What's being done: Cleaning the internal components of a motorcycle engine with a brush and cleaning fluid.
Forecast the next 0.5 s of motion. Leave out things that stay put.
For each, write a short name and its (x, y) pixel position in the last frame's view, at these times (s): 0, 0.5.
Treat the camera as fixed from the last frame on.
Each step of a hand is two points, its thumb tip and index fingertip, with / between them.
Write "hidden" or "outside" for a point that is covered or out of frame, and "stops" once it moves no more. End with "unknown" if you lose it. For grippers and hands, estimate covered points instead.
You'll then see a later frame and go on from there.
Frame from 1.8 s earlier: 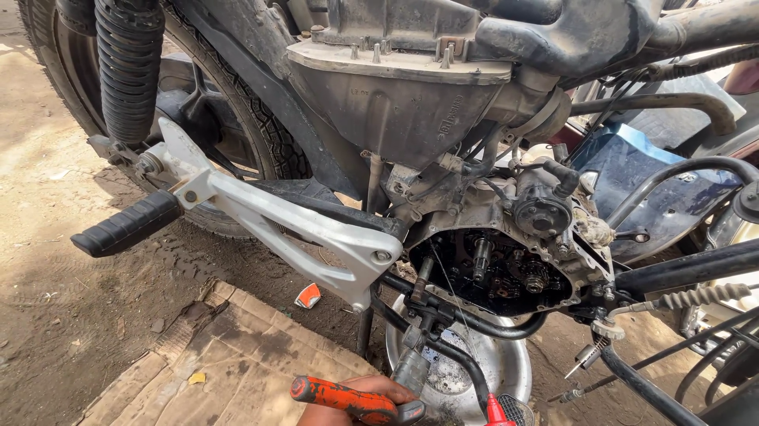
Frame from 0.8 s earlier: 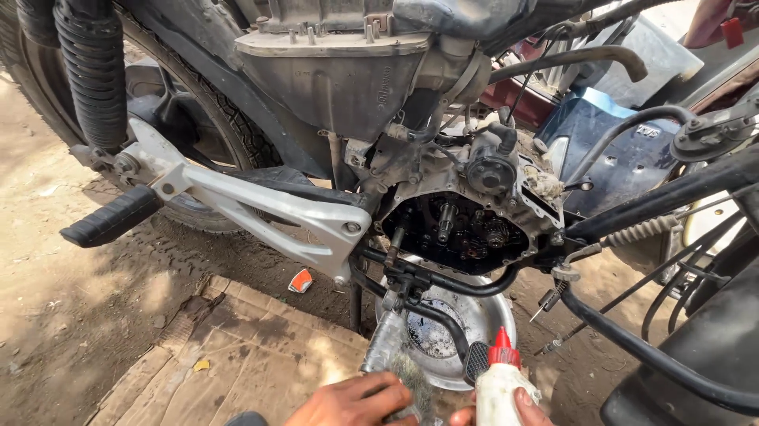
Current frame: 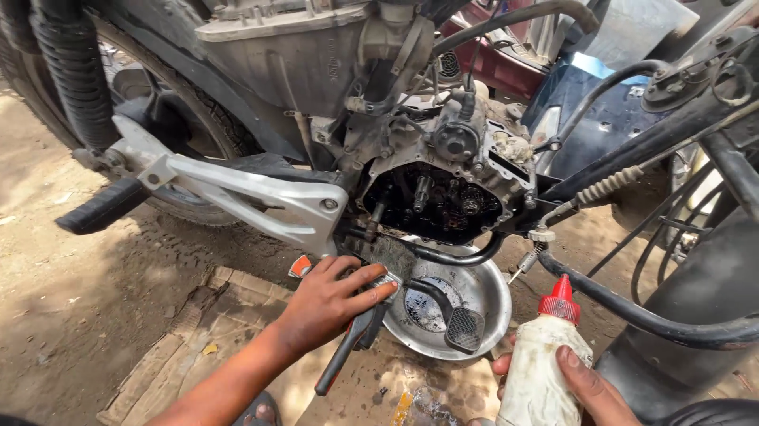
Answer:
white squeeze bottle with red nozzle: (546, 367) (608, 348)
cleaning brush with dark bristles: (384, 272) (455, 315)
pliers with orange and black handles: (347, 344) (391, 332)
left hand: (367, 307)/(394, 284) (428, 310)/(461, 321)
right hand: (570, 345)/(520, 338) (624, 346)/(573, 333)

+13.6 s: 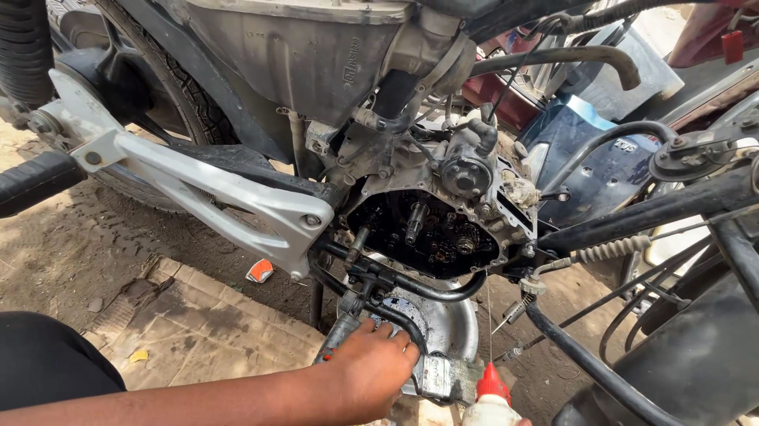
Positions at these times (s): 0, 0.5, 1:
left hand: (387, 396)/(397, 358) (393, 403)/(402, 358) (450, 408)/(410, 381)

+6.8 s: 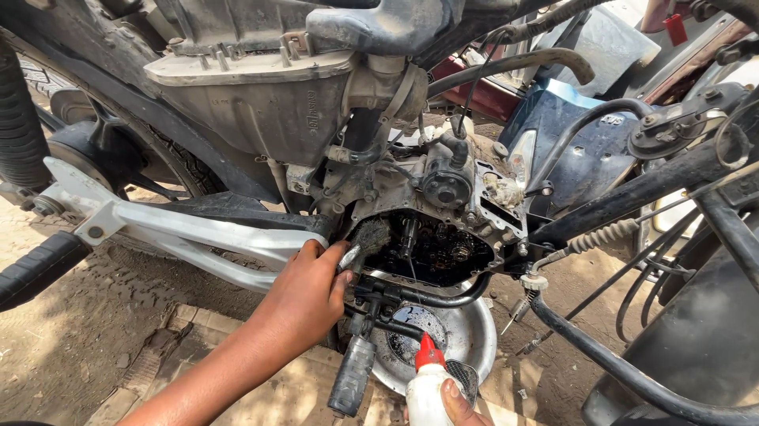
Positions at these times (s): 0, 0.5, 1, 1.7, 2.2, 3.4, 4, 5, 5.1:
white squeeze bottle with red nozzle: hidden hidden (448, 376) (467, 380) (468, 380) (467, 381) (468, 382) (458, 381) (458, 382)
cleaning brush with dark bristles: (358, 248) (359, 254) (355, 255) (358, 259) (358, 262) (353, 265) (354, 268) (344, 271) (345, 271)
left hand: (345, 276)/(342, 246) (347, 283)/(345, 245) (342, 285)/(338, 251) (344, 289)/(339, 256) (343, 292)/(341, 255) (338, 300)/(337, 261) (337, 303)/(338, 265) (328, 308)/(328, 269) (329, 306)/(328, 272)

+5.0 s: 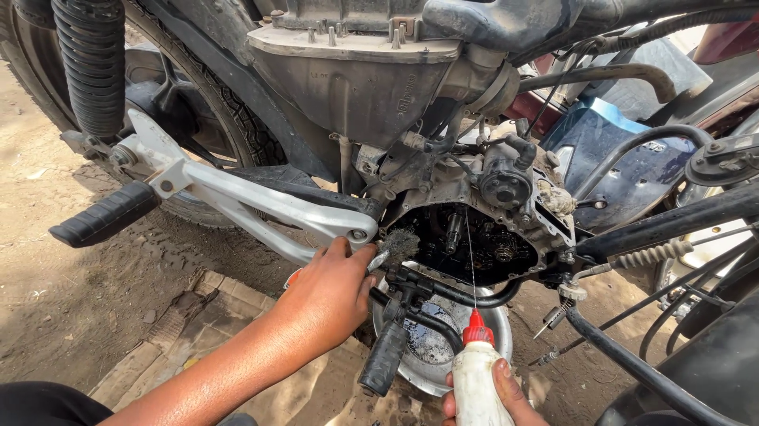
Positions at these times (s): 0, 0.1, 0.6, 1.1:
white squeeze bottle with red nozzle: (478, 379) (477, 379) (463, 383) (470, 384)
right hand: (505, 353)/(451, 370) (504, 353)/(453, 373) (486, 363)/(440, 388) (491, 362)/(447, 383)

